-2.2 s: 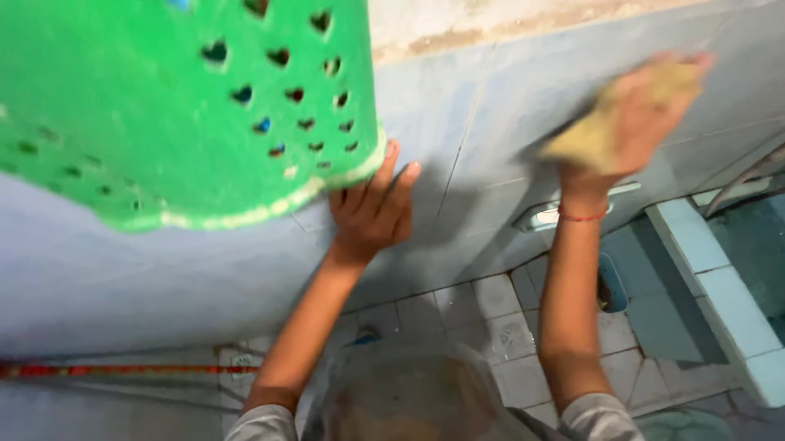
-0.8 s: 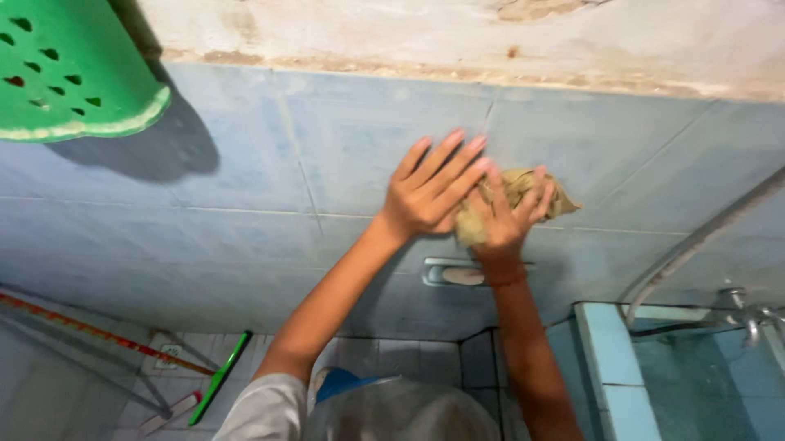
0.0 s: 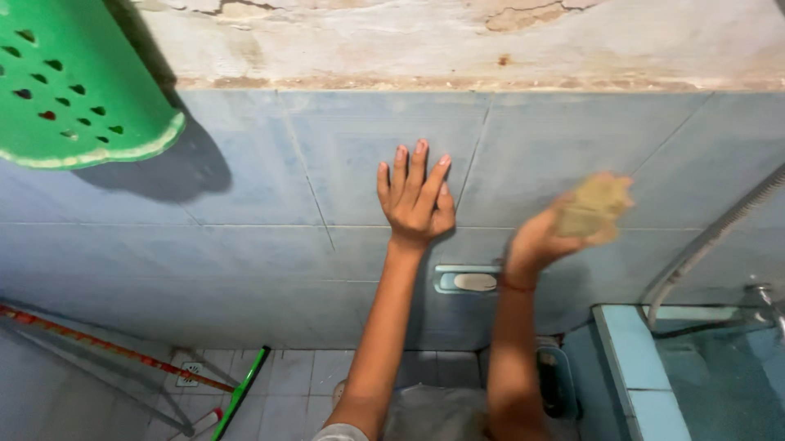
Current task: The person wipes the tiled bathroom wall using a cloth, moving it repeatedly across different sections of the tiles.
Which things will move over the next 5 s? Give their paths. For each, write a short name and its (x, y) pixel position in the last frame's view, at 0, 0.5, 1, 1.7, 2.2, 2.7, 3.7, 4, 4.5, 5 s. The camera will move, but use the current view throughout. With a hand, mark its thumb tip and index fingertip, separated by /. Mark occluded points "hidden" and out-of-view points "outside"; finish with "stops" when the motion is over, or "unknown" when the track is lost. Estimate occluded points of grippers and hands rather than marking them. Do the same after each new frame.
yellow cleaning cloth: (594, 208) (607, 214) (640, 217) (550, 175) (567, 172) (553, 168) (570, 201) (448, 199) (496, 201) (497, 179)
left hand: (440, 181)/(445, 155) (433, 180)/(433, 156) (428, 184)/(429, 160) (436, 185)/(433, 161) (432, 179)/(438, 163) (433, 182)/(432, 165) (420, 183)/(422, 164) (412, 183)/(396, 163) (409, 188)/(397, 165) (345, 179)/(335, 153)
right hand: (560, 196)/(599, 187) (576, 197)/(613, 188) (601, 194)/(662, 213) (501, 174)/(533, 153) (533, 176)/(578, 162) (502, 173)/(538, 148) (533, 180)/(570, 169) (429, 201)/(439, 174) (460, 205)/(476, 178) (484, 175)/(518, 170)

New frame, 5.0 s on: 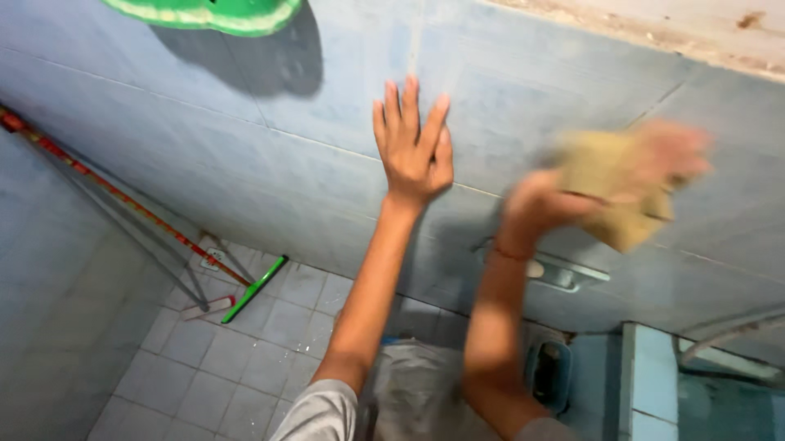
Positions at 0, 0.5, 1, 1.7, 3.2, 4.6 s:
yellow cleaning cloth: (617, 184) (619, 180) (554, 169) (536, 131) (532, 173) outside
left hand: (440, 129)/(441, 95) (374, 126)/(370, 96) (315, 103)/(329, 81) (303, 75)/(317, 75) (341, 85)/(342, 79) (652, 247)/(641, 199)
right hand: (602, 174)/(648, 182) (569, 149)/(601, 148) (505, 135)/(546, 133) (509, 110)/(565, 118) (541, 148)/(571, 140) outside

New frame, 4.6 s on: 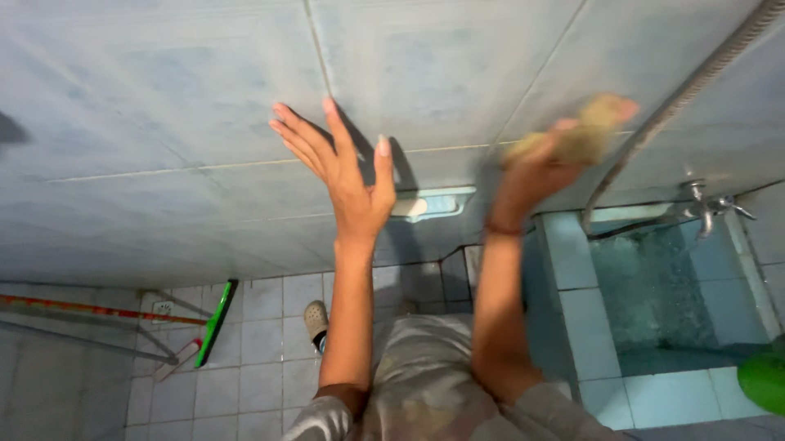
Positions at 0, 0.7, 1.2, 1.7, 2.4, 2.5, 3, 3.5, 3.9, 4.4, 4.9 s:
yellow cleaning cloth: (579, 135) (480, 89) (558, 86) (544, 135) (470, 180) (477, 175) (438, 193) (548, 121) (595, 130) (555, 162) (615, 114)
left hand: (385, 141)/(333, 98) (437, 121)/(389, 70) (457, 122)/(396, 72) (460, 130)/(391, 87) (433, 171)/(411, 112) (421, 178)/(405, 115) (384, 186)/(365, 125) (440, 164)/(425, 124) (461, 153)/(452, 111) (515, 128)/(518, 82) (544, 116)/(560, 71)
right hand: (567, 128)/(606, 124) (457, 96)/(485, 55) (525, 74)/(561, 34) (504, 133)/(540, 109) (454, 174)/(475, 158) (463, 176)/(465, 152) (401, 194)/(399, 173) (506, 128)/(558, 88) (581, 119)/(633, 106) (526, 163)/(573, 147) (579, 124)/(626, 100)

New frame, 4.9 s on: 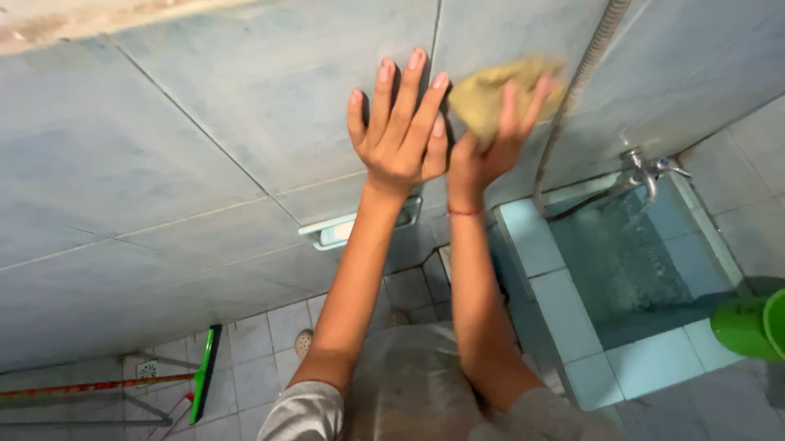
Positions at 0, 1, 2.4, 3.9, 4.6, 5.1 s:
yellow cleaning cloth: (505, 98) (521, 135) (411, 151) (43, 248) (121, 257) (10, 232)
left hand: (431, 112)/(435, 68) (426, 113)/(430, 74) (278, 188)/(226, 174) (2, 257)/outside outside outside
right hand: (479, 113)/(510, 84) (509, 136)/(520, 123) (388, 173)/(419, 152) (33, 264)/(34, 238) (121, 268)/(120, 245) (12, 262)/(1, 247)

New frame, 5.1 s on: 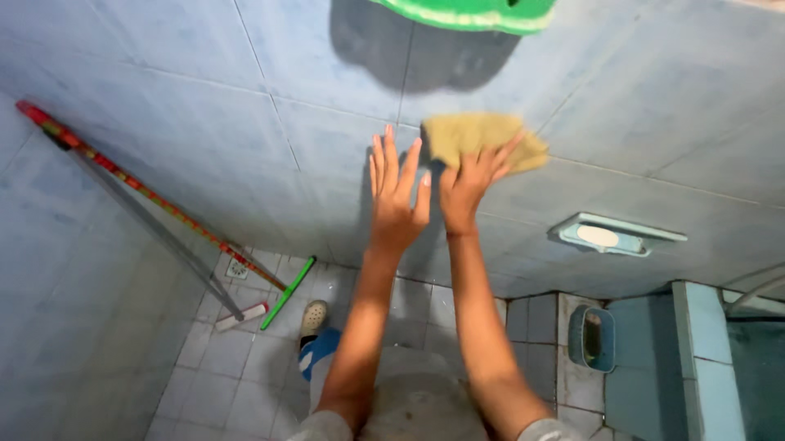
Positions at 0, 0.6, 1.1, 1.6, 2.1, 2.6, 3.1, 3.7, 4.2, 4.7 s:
yellow cleaning cloth: (482, 140) (382, 118) (303, 58) (322, 23) (336, 44) (322, 111) (271, 102) (247, 71) outside (241, 48)
left hand: (423, 173)/(416, 135) (288, 62)/(259, 18) (242, 55)/(196, 8) (231, 49)/outside (214, 44)/outside (189, 41)/outside (173, 37)/outside (164, 44)/(132, 1) (133, 44)/outside (102, 50)/outside
right hand: (459, 159)/(463, 145) (368, 145)/(374, 119) (286, 88)/(291, 66) (288, 64)/(300, 23) (303, 71)/(332, 46) (304, 122)/(315, 103) (251, 114)/(255, 101) (228, 94)/(233, 85) (225, 28)/(234, 5) (217, 74)/(216, 54)

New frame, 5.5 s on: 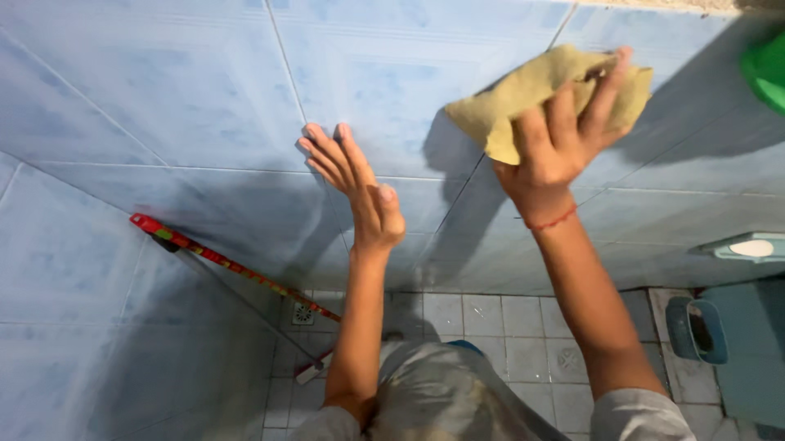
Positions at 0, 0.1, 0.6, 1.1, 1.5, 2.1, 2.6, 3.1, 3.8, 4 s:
yellow cleaning cloth: (552, 102) (513, 122) (605, 111) (541, 205) (546, 169) (567, 145) (662, 151) (739, 198) (768, 185) (699, 202)
left hand: (387, 189)/(339, 126) (398, 181)/(350, 120) (483, 184)/(468, 131) (493, 183)/(481, 131) (500, 184)/(490, 129) (501, 179)/(483, 125) (574, 188)/(553, 134) (632, 195)/(610, 144) (736, 218)/(707, 168) (758, 216)/(725, 166)
right hand: (487, 122)/(512, 110) (465, 141)/(480, 132) (533, 132)/(555, 118) (520, 206)/(531, 209) (506, 179)/(529, 169) (544, 166)/(570, 139) (620, 171)/(674, 154) (685, 202)/(726, 193) (720, 202)/(768, 181) (688, 206)/(707, 190)

